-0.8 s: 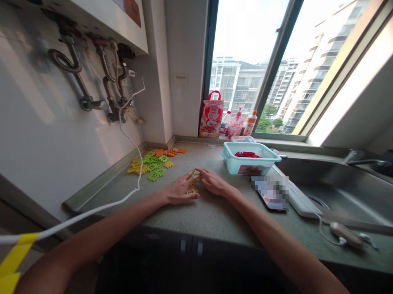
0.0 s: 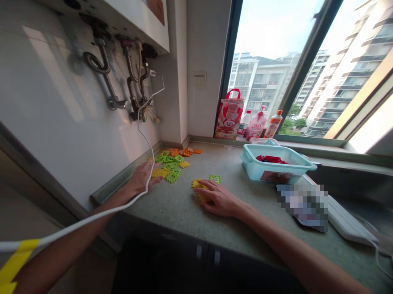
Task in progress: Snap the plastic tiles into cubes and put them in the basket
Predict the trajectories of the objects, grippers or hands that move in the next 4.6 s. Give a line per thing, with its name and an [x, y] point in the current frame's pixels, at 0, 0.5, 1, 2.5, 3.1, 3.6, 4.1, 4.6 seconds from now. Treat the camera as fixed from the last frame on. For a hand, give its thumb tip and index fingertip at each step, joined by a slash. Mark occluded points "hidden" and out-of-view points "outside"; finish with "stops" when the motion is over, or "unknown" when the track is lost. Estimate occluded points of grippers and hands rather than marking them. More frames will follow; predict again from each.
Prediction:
stack of yellow tiles: [199, 189] [200, 194] [199, 191] [224, 187] [222, 186] [223, 183] [224, 180] [220, 180]
stack of yellow tiles: [159, 173] [157, 178] [159, 191] [204, 205] stops
green square tile: [215, 178] [215, 178] [215, 178] [206, 172] hidden hidden hidden hidden
left hand: [161, 176]/[160, 163] [158, 183]/[156, 168] [163, 196]/[165, 182] [206, 170]/[209, 168] [196, 166]/[193, 168] [195, 176]/[199, 178] [199, 176]/[198, 173] [205, 178]/[211, 181]
right hand: [203, 204]/[193, 192] [208, 210]/[195, 200] [207, 204]/[199, 197] [225, 184]/[220, 180] [224, 184]/[220, 180] [237, 182]/[226, 178] [235, 182]/[231, 179] [228, 181]/[226, 175]

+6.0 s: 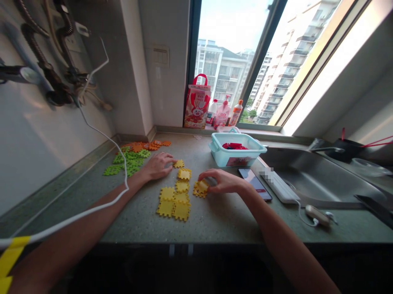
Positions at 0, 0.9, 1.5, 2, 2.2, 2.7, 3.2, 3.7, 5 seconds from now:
left hand: [172, 166]/[177, 163] [162, 161]/[164, 163] [165, 183]/[171, 177] [161, 178]/[165, 170] [170, 176]/[172, 165] [180, 167]/[177, 176] [174, 180]/[175, 173] [177, 180]/[175, 176] [168, 170]/[164, 169]
right hand: [210, 190]/[198, 184] [189, 175]/[187, 168] [188, 175]/[186, 172] [188, 177]/[187, 171] [186, 175]/[183, 164] [184, 175]/[182, 161] [188, 177]/[190, 166] [190, 179]/[193, 178] [183, 178]/[176, 171]

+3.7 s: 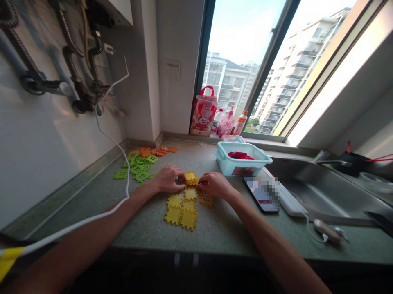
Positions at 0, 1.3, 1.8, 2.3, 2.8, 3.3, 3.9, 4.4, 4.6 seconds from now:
stack of yellow tiles: [191, 178] [186, 176] [231, 142] [229, 155] hidden hidden hidden hidden hidden
stack of yellow tiles: [181, 212] [181, 212] [181, 212] [181, 212] [176, 206] [176, 198] [177, 191] [178, 181] [178, 181]
yellow tile with picture: [206, 198] [206, 198] [206, 198] [206, 198] [206, 198] [206, 198] [209, 196] [201, 184] [197, 184]
left hand: [184, 186]/[182, 182] [176, 176]/[172, 174] [175, 174]/[170, 174] [174, 175]/[169, 175] [176, 200]/[178, 196] [179, 194]/[181, 185] [175, 206]/[176, 192] [179, 173]/[180, 174] [180, 174]/[180, 175]
right hand: [197, 186]/[199, 185] [190, 184]/[183, 177] [230, 150]/[227, 146] unknown

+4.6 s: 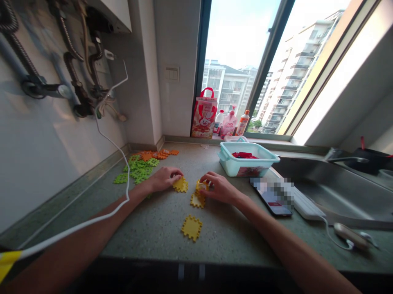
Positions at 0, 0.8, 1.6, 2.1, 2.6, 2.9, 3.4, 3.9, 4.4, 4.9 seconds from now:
stack of yellow tiles: [181, 185] [180, 186] [193, 224] [186, 201] [183, 195] [184, 196] [186, 197] [194, 189] [196, 191] [197, 193]
yellow tile with picture: [201, 187] [202, 184] [206, 180] [201, 183] stops
left hand: [182, 177]/[183, 178] [179, 193]/[179, 183] [185, 238]/[198, 217] [181, 211]/[186, 199] [180, 205]/[185, 194] [181, 206]/[186, 195] [183, 207]/[187, 196] [189, 196]/[194, 184] [191, 199]/[195, 187] [196, 202]/[195, 189]
right hand: [200, 192]/[200, 185] [207, 193]/[203, 185] [209, 187]/[207, 182] [206, 189]/[203, 184] [188, 202]/[188, 202] [188, 206]/[186, 199] [192, 201]/[188, 199] [219, 178]/[214, 177] [208, 185]/[203, 182] [204, 187]/[201, 183]

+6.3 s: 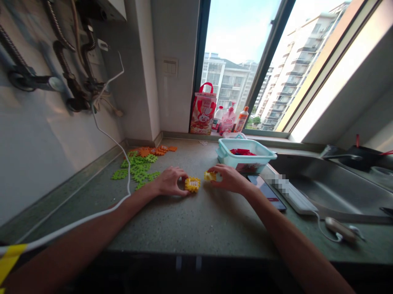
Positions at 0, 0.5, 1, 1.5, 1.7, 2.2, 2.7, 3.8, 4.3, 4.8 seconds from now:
stack of yellow tiles: [192, 185] [194, 184] [192, 187] [231, 145] [233, 149] hidden hidden hidden hidden hidden
pile of green tiles: [137, 168] [137, 168] [137, 168] [137, 168] [137, 168] [137, 168] [139, 178] [136, 180] [142, 181] [186, 183]
left hand: [189, 194]/[187, 184] [189, 195]/[188, 185] [177, 172]/[178, 167] [168, 162]/[168, 163] [166, 161]/[166, 163] [139, 165]/[138, 157] [135, 184]/[135, 171] [137, 159]/[139, 156] [138, 178]/[144, 164] [180, 204]/[186, 176]
right hand: [212, 182]/[207, 175] [196, 194]/[191, 178] [192, 194]/[189, 182] [229, 145]/[230, 141] [227, 144]/[226, 140] [198, 186]/[192, 183] [161, 187]/[159, 172] [141, 168]/[142, 162] [161, 177]/[160, 169] [203, 177]/[196, 171]

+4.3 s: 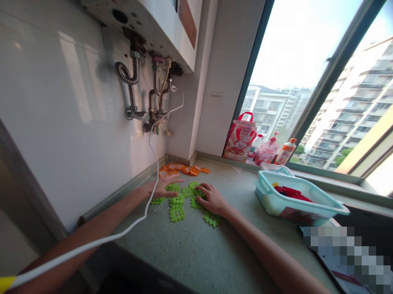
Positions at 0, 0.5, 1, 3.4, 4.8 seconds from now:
pile of green tiles: [182, 198] [232, 215] [230, 210] [237, 215] [227, 210]
left hand: [178, 193]/[183, 180] [216, 235]/[223, 203] [207, 191]/[212, 189] unknown
right hand: [197, 198]/[195, 188] [244, 210]/[234, 200] [248, 222]/[240, 212] [245, 215]/[242, 207] [232, 208]/[231, 200]

